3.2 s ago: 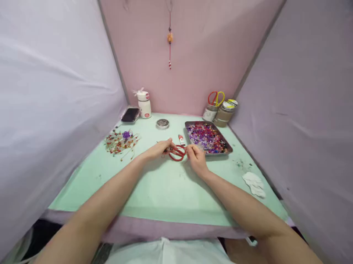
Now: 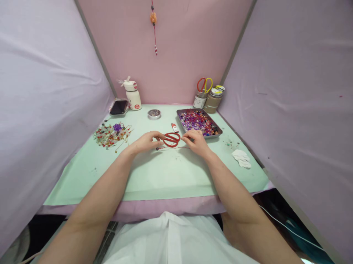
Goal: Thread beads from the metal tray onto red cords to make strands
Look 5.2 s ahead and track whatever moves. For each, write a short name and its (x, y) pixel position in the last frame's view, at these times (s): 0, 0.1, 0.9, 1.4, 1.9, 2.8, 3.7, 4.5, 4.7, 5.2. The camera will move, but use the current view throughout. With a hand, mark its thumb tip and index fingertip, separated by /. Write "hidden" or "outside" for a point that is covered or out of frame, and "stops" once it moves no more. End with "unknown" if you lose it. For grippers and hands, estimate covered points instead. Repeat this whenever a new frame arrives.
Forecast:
red cord with beads: (167, 148) (167, 148) (174, 148) (175, 147) (175, 147) (175, 147) (174, 147) (174, 147) (174, 147) (165, 149)
left hand: (164, 142)/(165, 140) (167, 136)/(169, 135) (177, 142)/(178, 142) (178, 141)/(178, 142) (177, 141)/(177, 142) (178, 141)/(177, 143) (174, 139)/(175, 140) (174, 139)/(175, 140) (174, 138)/(175, 140) (163, 130)/(164, 130)
right hand: (182, 137)/(183, 140) (181, 138)/(182, 140) (179, 139)/(181, 143) (179, 139)/(180, 142) (195, 121)/(193, 123) (187, 127)/(183, 128) (188, 124)/(185, 125) (187, 125)/(185, 126) (190, 116)/(189, 117) (174, 123)/(173, 123)

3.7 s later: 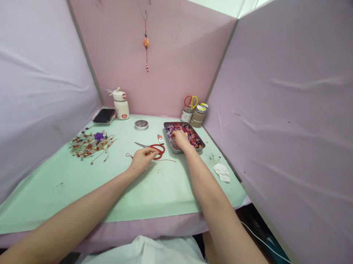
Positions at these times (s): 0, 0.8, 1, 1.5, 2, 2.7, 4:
red cord with beads: (157, 160) (157, 160) (157, 161) (147, 162) stops
left hand: (157, 152)/(159, 153) (157, 152)/(158, 153) (157, 151)/(158, 152) (146, 142)/(147, 143) (146, 143)/(147, 144) stops
right hand: (174, 137)/(171, 138) (173, 138)/(171, 139) (175, 130)/(174, 131) (157, 136)/(157, 136) (152, 142)/(154, 140) (151, 143)/(153, 142) (151, 144)/(152, 143)

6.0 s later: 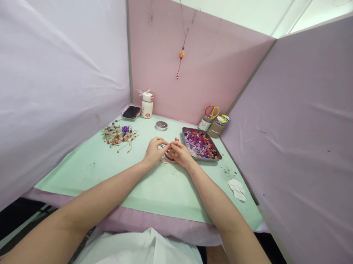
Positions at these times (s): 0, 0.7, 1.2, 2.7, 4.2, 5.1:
red cord with beads: (164, 162) (165, 162) (164, 163) (165, 162) (163, 158) (158, 157)
right hand: (172, 145)/(171, 144) (172, 145)/(172, 144) (171, 145)/(172, 145) (174, 141)/(174, 142) (176, 153)/(175, 156) (174, 155)/(172, 157)

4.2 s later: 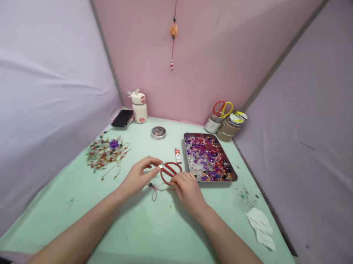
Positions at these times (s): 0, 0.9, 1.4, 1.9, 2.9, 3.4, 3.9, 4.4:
red cord with beads: (156, 190) (150, 187) (150, 188) (151, 189) (162, 193) (161, 193) (162, 193) (164, 190)
right hand: (173, 181)/(172, 186) (170, 184)/(168, 187) (170, 188)/(166, 192) (170, 189)/(168, 194) (175, 178)/(174, 183) (174, 179)/(173, 183) (197, 162)/(196, 161) (206, 153)/(208, 155)

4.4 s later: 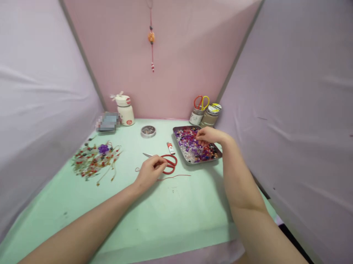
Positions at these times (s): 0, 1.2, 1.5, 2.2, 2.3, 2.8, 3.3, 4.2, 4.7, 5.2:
red cord with beads: (165, 177) (172, 171) (171, 171) (171, 172) (171, 172) (171, 172) (163, 173) (157, 162) stops
left hand: (166, 164)/(168, 166) (167, 168)/(171, 168) (168, 168)/(171, 168) (167, 167)/(171, 169) (167, 167)/(170, 168) (168, 167)/(171, 168) (166, 153)/(167, 156) (171, 141)/(171, 142) stops
right hand: (196, 140)/(198, 141) (188, 143)/(186, 146) (189, 143)/(188, 146) (188, 145)/(188, 147) (188, 145)/(188, 147) (190, 141)/(188, 141) (175, 141)/(174, 140) stops

